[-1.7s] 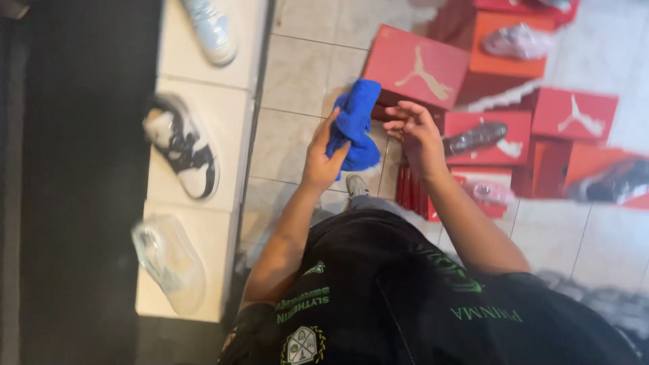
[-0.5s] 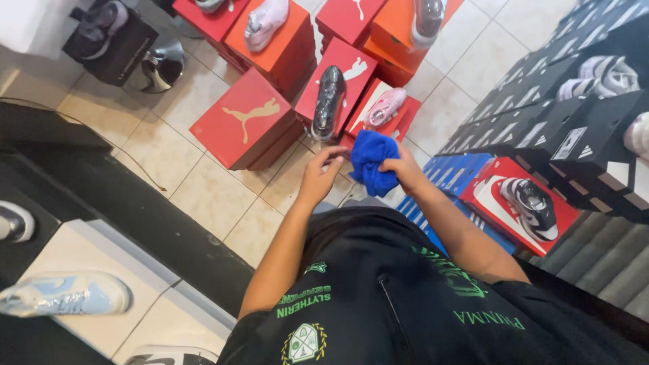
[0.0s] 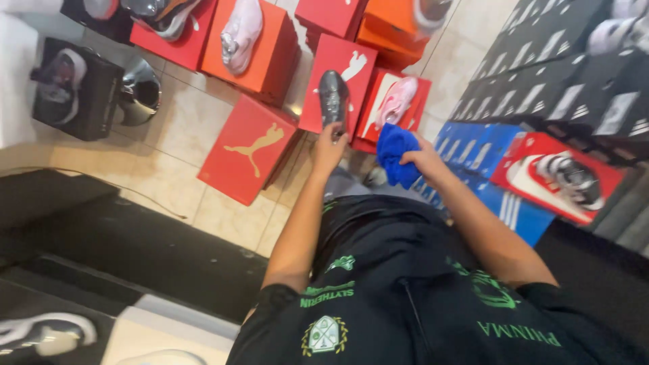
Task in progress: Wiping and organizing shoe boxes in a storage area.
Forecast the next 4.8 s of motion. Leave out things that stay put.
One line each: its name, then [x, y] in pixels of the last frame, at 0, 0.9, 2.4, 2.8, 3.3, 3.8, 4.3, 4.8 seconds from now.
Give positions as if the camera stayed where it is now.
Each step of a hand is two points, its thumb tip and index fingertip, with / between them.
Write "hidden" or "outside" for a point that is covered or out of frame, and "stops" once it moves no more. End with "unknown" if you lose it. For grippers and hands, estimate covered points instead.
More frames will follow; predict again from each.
blue cloth: [399, 155] [364, 134] [392, 80] [382, 75] [321, 139] [310, 144] [225, 141] [243, 131]
plastic-wrapped black shoe: [333, 101] [336, 97] [188, 119] [188, 119] [188, 119] [188, 119] [145, 139] [170, 100]
plastic-wrapped black and orange sneaker: [432, 13] [432, 13] [432, 13] [368, 3] [304, 57] [303, 87] [255, 88] [255, 88]
left hand: [348, 135]/[341, 125] [343, 120]/[324, 96] [344, 41]/[326, 22] [371, 24]/[356, 15] [319, 98]/[290, 83] [306, 123]/[291, 103] [197, 166]/[155, 151] [209, 138]/[173, 120]
right hand: [401, 163]/[398, 138] [373, 134]/[357, 120] [398, 89]/[386, 75] [397, 76]/[385, 67] [324, 135]/[320, 112] [310, 144]/[304, 128] [227, 138]/[213, 122] [252, 129]/[247, 114]

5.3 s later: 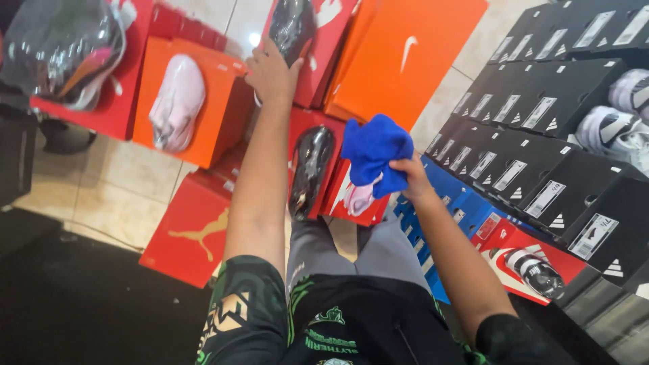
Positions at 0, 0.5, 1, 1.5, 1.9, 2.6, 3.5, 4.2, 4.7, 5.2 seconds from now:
blue cloth: [377, 152] [409, 68] [415, 36] [458, 28] [459, 59] [210, 208] [183, 210] [139, 226] [141, 225] [141, 232]
plastic-wrapped black shoe: [290, 28] [258, 10] stops
orange Nike shoe box: [406, 56] [406, 56] [406, 56] [401, 51] [411, 58] [150, 238] [151, 264] [157, 266] [157, 267] [148, 273]
left hand: [301, 60]/[264, 40] [349, 72]/[335, 57] [344, 75]/[339, 55] [355, 72]/[336, 61] [355, 74]/[338, 58] [145, 260]/[134, 252] [145, 276]/[131, 273] [151, 284]/[147, 280] [143, 282]/[135, 276] [136, 289]/[131, 277]
right hand: [391, 165]/[388, 142] [393, 122]/[397, 85] [389, 69]/[404, 30] [448, 30]/[484, 13] [441, 57]/[436, 63] [203, 228]/[231, 200] [210, 241]/[192, 219] [170, 249]/[129, 232] [161, 248]/[132, 223] [171, 259]/[137, 239]

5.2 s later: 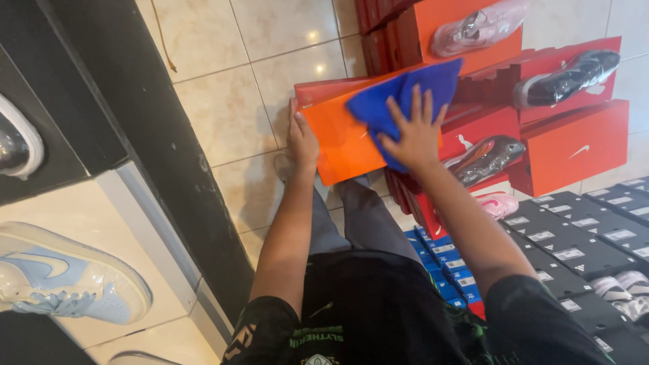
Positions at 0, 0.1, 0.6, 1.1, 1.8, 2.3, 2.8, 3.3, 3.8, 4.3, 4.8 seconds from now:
blue cloth: [404, 101] [397, 92] [386, 82] [409, 99] [392, 74] [405, 77] [432, 97] [437, 122] [431, 99] [377, 93] [390, 68]
orange Nike shoe box: [367, 127] [366, 128] [368, 121] [379, 115] [368, 126] [373, 122] [371, 123] [375, 119] [375, 116] [376, 116] [368, 121]
left hand: [296, 111]/[293, 96] [292, 111]/[292, 94] [293, 115]/[287, 88] [296, 120]/[290, 94] [302, 110]/[290, 94] [313, 106]/[296, 90] [325, 102]/[298, 95] [329, 100]/[302, 95] [328, 100]/[301, 97] [316, 103]/[301, 92] [320, 104]/[297, 104]
right hand: [380, 137]/[388, 99] [373, 119]/[386, 78] [372, 116]/[371, 85] [389, 133]/[396, 101] [373, 116]/[376, 80] [391, 112]/[392, 80] [415, 118]/[446, 79] [427, 130]/[433, 128] [426, 104]/[436, 99] [354, 128]/[354, 95] [363, 85]/[380, 66]

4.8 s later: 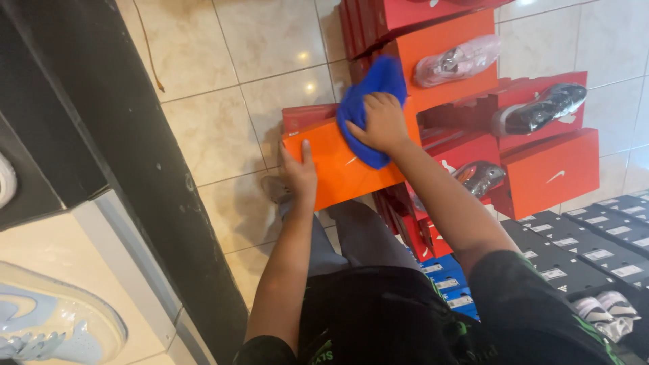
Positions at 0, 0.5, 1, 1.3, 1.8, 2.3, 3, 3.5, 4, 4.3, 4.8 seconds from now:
blue cloth: [371, 109] [342, 127] [294, 137] [390, 114] [316, 138] [339, 133] [320, 138] [307, 171] [306, 171] [298, 163] [299, 161]
left hand: [304, 141]/[281, 140] [299, 147]/[274, 144] [297, 156]/[274, 138] [301, 145]/[268, 143] [298, 156]/[273, 139] [301, 147]/[275, 137] [291, 151]/[261, 142] [254, 172]/[240, 151] [327, 186]/[310, 162] [297, 154]/[278, 140] [299, 154]/[283, 139]
right hand: [345, 124]/[361, 107] [323, 122]/[346, 120] [275, 141]/[294, 139] [371, 105]/[392, 105] [297, 135]/[314, 134] [310, 130]/[326, 129] [289, 135]/[310, 132] [294, 205]/[293, 183] [348, 147]/[366, 117] stops

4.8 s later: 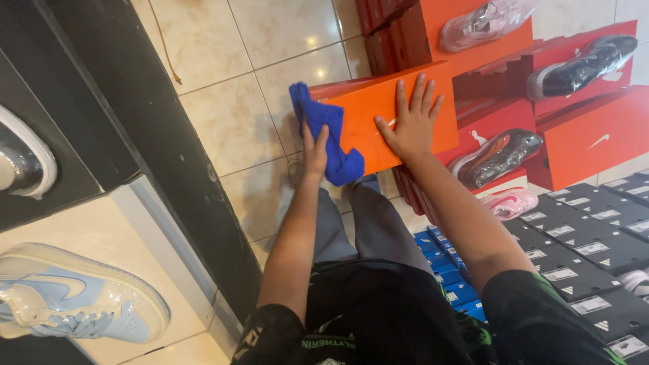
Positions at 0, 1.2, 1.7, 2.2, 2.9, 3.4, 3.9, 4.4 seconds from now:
blue cloth: [327, 135] [321, 127] [318, 122] [320, 122] [328, 132] [327, 132] [338, 203] [440, 172]
orange Nike shoe box: [386, 122] [394, 118] [392, 119] [392, 119] [394, 119] [397, 123] [401, 117] [432, 123]
left hand: [326, 126]/[308, 113] [327, 106]/[303, 105] [321, 100]/[302, 94] [326, 109]/[309, 96] [331, 116]/[315, 111] [324, 105]/[318, 100] [355, 179]/[338, 192] [472, 191]/[461, 164]
right hand: [374, 117]/[399, 80] [374, 115]/[400, 78] [373, 114]/[398, 78] [376, 112]/[402, 77] [378, 112]/[402, 78] [379, 115]/[404, 81] [381, 110]/[403, 75] [436, 191]/[431, 178]

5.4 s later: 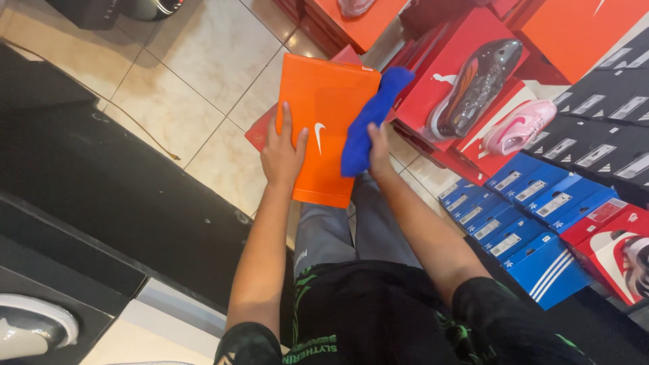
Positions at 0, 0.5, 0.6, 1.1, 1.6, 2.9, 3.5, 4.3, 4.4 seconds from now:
blue cloth: [371, 122] [366, 161] [376, 128] [358, 162] [363, 146] [365, 123] [334, 115] [323, 87] [322, 88]
left hand: [306, 129]/[286, 103] [308, 129]/[288, 103] [307, 129]/[288, 102] [307, 126]/[286, 100] [307, 125]/[285, 101] [305, 126]/[282, 101] [292, 126]/[278, 105] [291, 124]/[279, 114] [293, 125]/[276, 112]
right hand: [366, 123]/[369, 108] [366, 155]/[371, 140] [377, 124]/[393, 101] [361, 152]/[368, 136] [360, 128]/[368, 118] [361, 114]/[380, 95] [324, 144]/[320, 111] [297, 69]/[310, 50] [287, 62]/[307, 52]

